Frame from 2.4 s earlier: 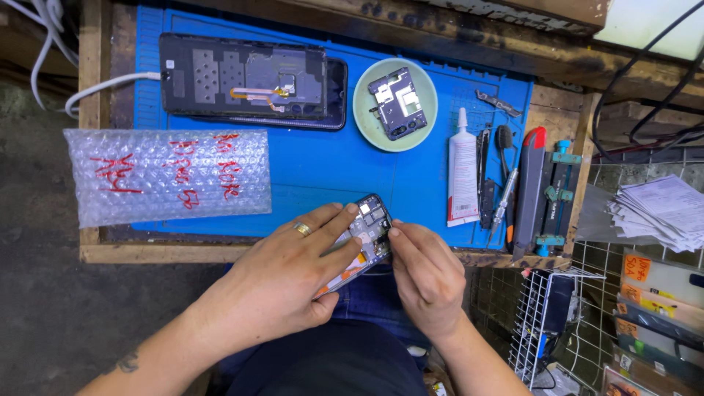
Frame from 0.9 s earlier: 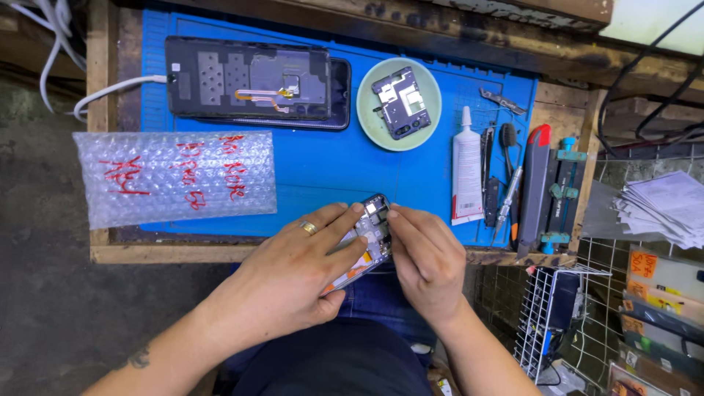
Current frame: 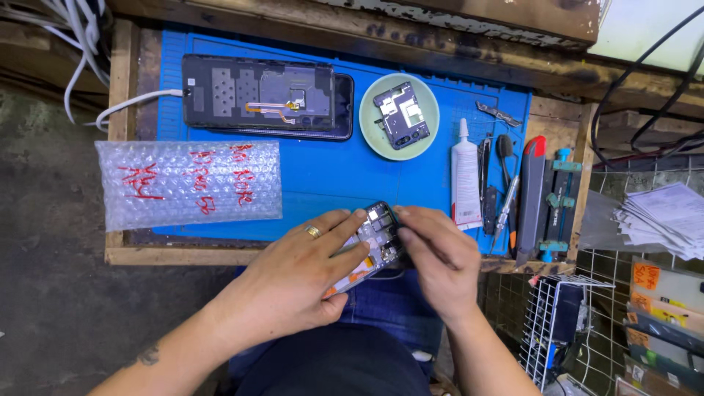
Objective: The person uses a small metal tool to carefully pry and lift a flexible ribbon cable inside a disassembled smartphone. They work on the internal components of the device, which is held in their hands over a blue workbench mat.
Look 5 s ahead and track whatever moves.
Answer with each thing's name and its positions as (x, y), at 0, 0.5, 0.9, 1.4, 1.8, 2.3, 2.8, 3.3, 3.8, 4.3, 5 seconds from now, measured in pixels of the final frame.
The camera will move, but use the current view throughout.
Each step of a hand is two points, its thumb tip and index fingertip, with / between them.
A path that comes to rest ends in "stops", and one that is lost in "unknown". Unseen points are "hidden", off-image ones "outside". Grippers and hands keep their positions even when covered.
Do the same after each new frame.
opened smartphone frame with orange ribbon cables: (350, 255) (353, 255) (351, 249) (344, 248) (343, 247) (353, 250) (354, 250) (360, 219) (363, 218) (365, 220) (373, 218)
small metal blade tool with brown handle: (424, 242) (460, 248) (451, 251) (441, 253) (475, 263) (492, 266) (494, 261) (470, 248) (459, 241) (455, 245) (473, 244)
left hand: (341, 293)/(366, 248) (329, 297)/(374, 254) (317, 289)/(366, 251) (324, 286)/(332, 252) (327, 293)/(334, 258) (319, 294)/(318, 235) (337, 289)/(356, 220) (337, 255)/(358, 190) (338, 255)/(350, 204) (333, 253)/(346, 204) (344, 246)/(347, 199)
right hand: (405, 233)/(403, 217) (439, 241)/(440, 221) (432, 243)/(431, 226) (422, 243)/(420, 228) (452, 251)/(449, 242) (479, 266)/(455, 243) (483, 260)/(456, 239) (458, 245)/(456, 226) (444, 240)/(448, 225) (442, 244)/(445, 227) (467, 244)/(468, 225)

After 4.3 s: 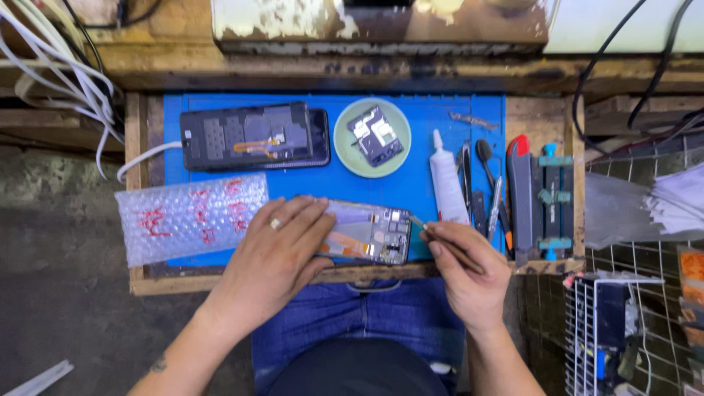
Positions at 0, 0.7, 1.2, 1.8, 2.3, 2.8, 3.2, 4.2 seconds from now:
opened smartphone frame with orange ribbon cables: (351, 230) (356, 227) (351, 236) (348, 258) stops
small metal blade tool with brown handle: (448, 245) (465, 242) (445, 255) (421, 243) (402, 240) stops
left hand: (325, 263)/(330, 217) (330, 256)/(331, 212) (330, 267)/(331, 217) (332, 303)/(319, 257) (332, 295)/(316, 255) (332, 291)/(317, 256) (334, 294)/(319, 258) (328, 289)/(322, 240)
right hand: (435, 245)/(435, 228) (459, 243)/(459, 224) (416, 262)/(421, 239) (421, 263)/(409, 234) (392, 245)/(381, 229) (393, 256)/(376, 242) (394, 250)/(373, 239) (392, 251)/(371, 239)

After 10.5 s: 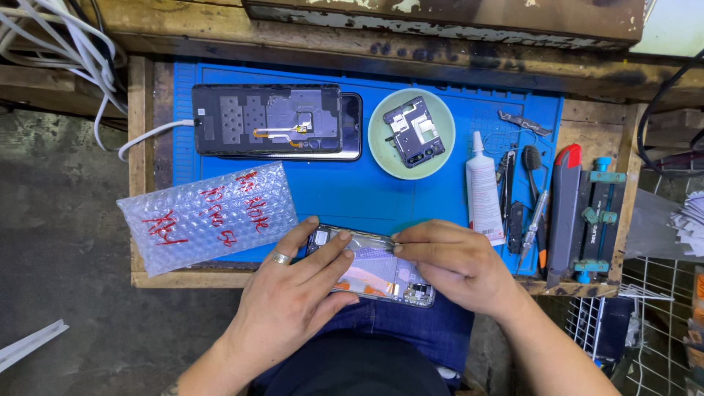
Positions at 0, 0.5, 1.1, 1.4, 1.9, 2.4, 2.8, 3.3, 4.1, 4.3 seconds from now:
right hand: (419, 266)/(401, 251) (418, 266)/(402, 251) (417, 255)/(408, 242) (412, 251)/(405, 239) (415, 251)/(405, 238) (411, 258)/(400, 241) (414, 252)/(404, 239) (412, 251)/(401, 240) (409, 260)/(397, 248) (415, 260)/(402, 248)

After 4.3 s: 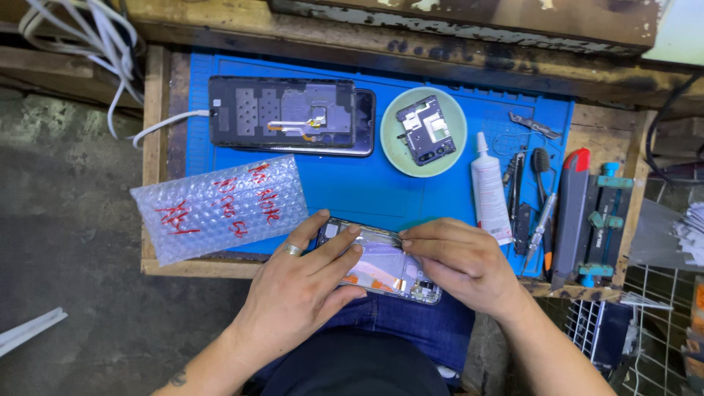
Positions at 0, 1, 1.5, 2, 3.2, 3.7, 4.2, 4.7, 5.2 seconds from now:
right hand: (423, 260)/(411, 247) (415, 263)/(402, 247) (411, 261)/(396, 245) (414, 263)/(397, 248) (418, 263)/(403, 249) (415, 266)/(399, 249) (414, 268)/(399, 249) (411, 265)/(395, 246) (407, 263)/(393, 246)

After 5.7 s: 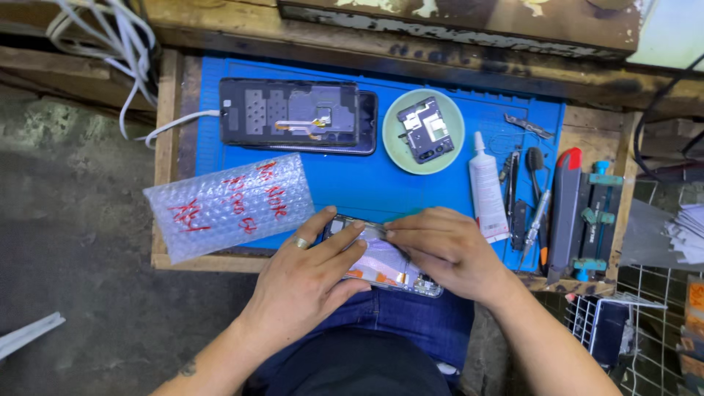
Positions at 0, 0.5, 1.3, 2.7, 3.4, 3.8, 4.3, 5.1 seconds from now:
small metal blade tool with brown handle: (420, 246) (418, 242) (414, 239) (411, 242) (409, 241) (418, 240) (411, 236) (427, 232)
right hand: (410, 256)/(392, 237) (406, 250)/(391, 235) (401, 246)/(388, 230) (396, 249)/(381, 233) (391, 247)/(376, 233) (403, 245)/(388, 232) (394, 243)/(380, 229) (408, 235)/(398, 222)

